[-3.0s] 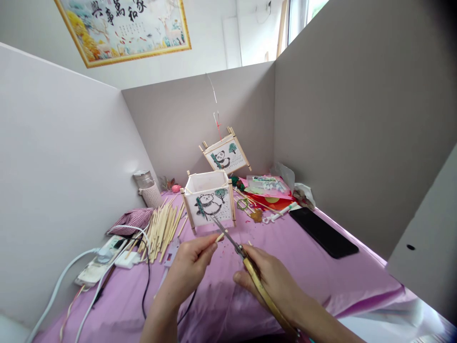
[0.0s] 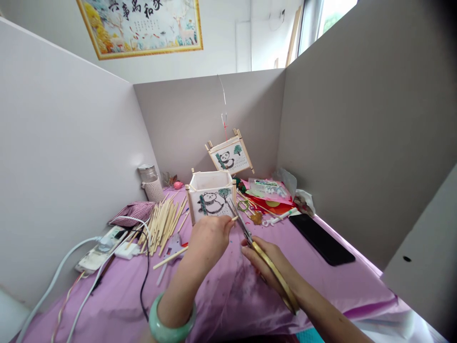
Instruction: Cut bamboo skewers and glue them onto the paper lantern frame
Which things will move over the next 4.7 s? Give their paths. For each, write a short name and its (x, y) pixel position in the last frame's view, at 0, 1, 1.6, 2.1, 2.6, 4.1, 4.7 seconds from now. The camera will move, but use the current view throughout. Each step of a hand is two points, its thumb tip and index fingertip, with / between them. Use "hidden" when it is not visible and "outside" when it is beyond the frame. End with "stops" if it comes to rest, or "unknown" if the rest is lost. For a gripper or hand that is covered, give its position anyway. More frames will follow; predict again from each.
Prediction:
bamboo skewer: (183, 251) (175, 260) (184, 251) (185, 248) (177, 258) (185, 251) (191, 245)

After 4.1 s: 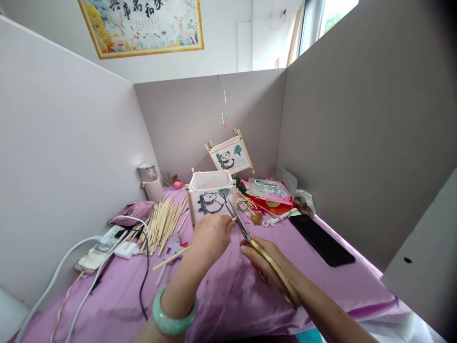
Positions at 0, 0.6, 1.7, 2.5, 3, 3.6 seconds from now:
bamboo skewer: (184, 251) (190, 245) (190, 246) (180, 255) (193, 243) (173, 264)

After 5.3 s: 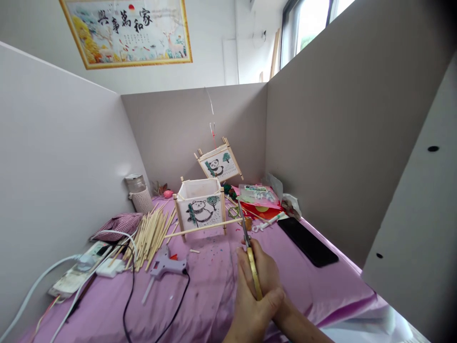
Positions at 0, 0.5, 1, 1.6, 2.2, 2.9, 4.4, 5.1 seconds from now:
gold-handled scissors: (249, 251) (248, 247) (246, 244) (242, 255) (241, 252) stops
bamboo skewer: (204, 228) (202, 225) (200, 222) (175, 259) (174, 259) (177, 255) (175, 259) (164, 272)

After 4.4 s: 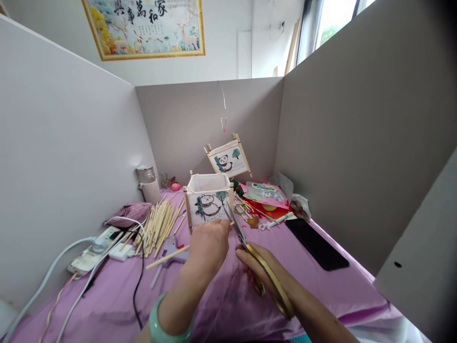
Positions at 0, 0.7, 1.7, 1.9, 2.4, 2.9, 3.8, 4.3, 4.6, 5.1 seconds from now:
bamboo skewer: (184, 249) (174, 261) (182, 252) (176, 260) (170, 262) (180, 255) (174, 260) (176, 251) stops
left hand: (228, 227)/(226, 234) (229, 226)/(226, 240) (223, 227)/(222, 233) (225, 227)/(223, 242) (225, 225)/(223, 244) (222, 227)/(222, 234) (223, 225)/(222, 234) (219, 226)/(221, 225) stops
right hand: (236, 250)/(241, 262) (235, 251)/(241, 263) (235, 247)/(241, 262) (234, 250)/(240, 264) (234, 255)/(242, 265) (233, 250)/(241, 262) (233, 254)/(242, 264) (243, 249)/(247, 271) (239, 256)/(250, 272) (237, 262)/(247, 273)

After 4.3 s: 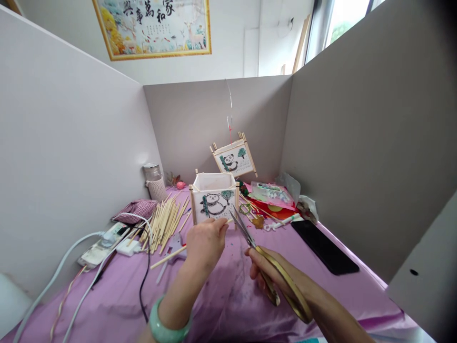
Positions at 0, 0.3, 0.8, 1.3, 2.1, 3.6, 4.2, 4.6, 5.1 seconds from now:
right hand: (250, 249)/(253, 272) (246, 256)/(256, 273) (243, 261)/(253, 273) (241, 258)/(249, 269) (240, 257)/(248, 268) (239, 257)/(248, 269) (239, 258)/(248, 268) (240, 259)/(250, 269) (243, 256)/(254, 270)

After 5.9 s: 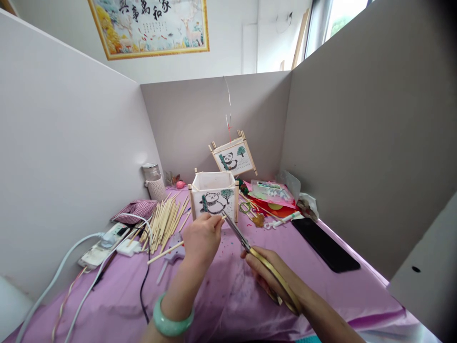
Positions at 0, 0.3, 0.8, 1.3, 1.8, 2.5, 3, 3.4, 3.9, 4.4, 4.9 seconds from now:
gold-handled scissors: (251, 251) (251, 249) (253, 249) (255, 252) (252, 247) (253, 251) (257, 251) (258, 250) (259, 252) (261, 255) (254, 250)
bamboo skewer: (180, 245) (184, 248) (190, 264) (190, 262) (193, 252) (184, 253) (189, 251) (191, 251) (193, 250) (196, 253) (231, 226)
left hand: (221, 220)/(221, 221) (225, 222)/(224, 226) (233, 230)/(231, 236) (235, 230)/(231, 239) (237, 237)/(238, 226) (230, 230)/(230, 233) (233, 229)/(236, 230) (235, 229)/(237, 230) (236, 228)/(238, 231) (241, 230)/(242, 238) (228, 230)/(231, 244)
right hand: (242, 254)/(249, 266) (242, 254)/(249, 266) (246, 252)/(248, 261) (248, 266)/(247, 260) (244, 258)/(245, 258) (248, 264)/(244, 256) (252, 264)/(246, 256) (255, 265)/(248, 257) (256, 265)/(248, 256) (261, 269)/(247, 260) (244, 264)/(244, 240)

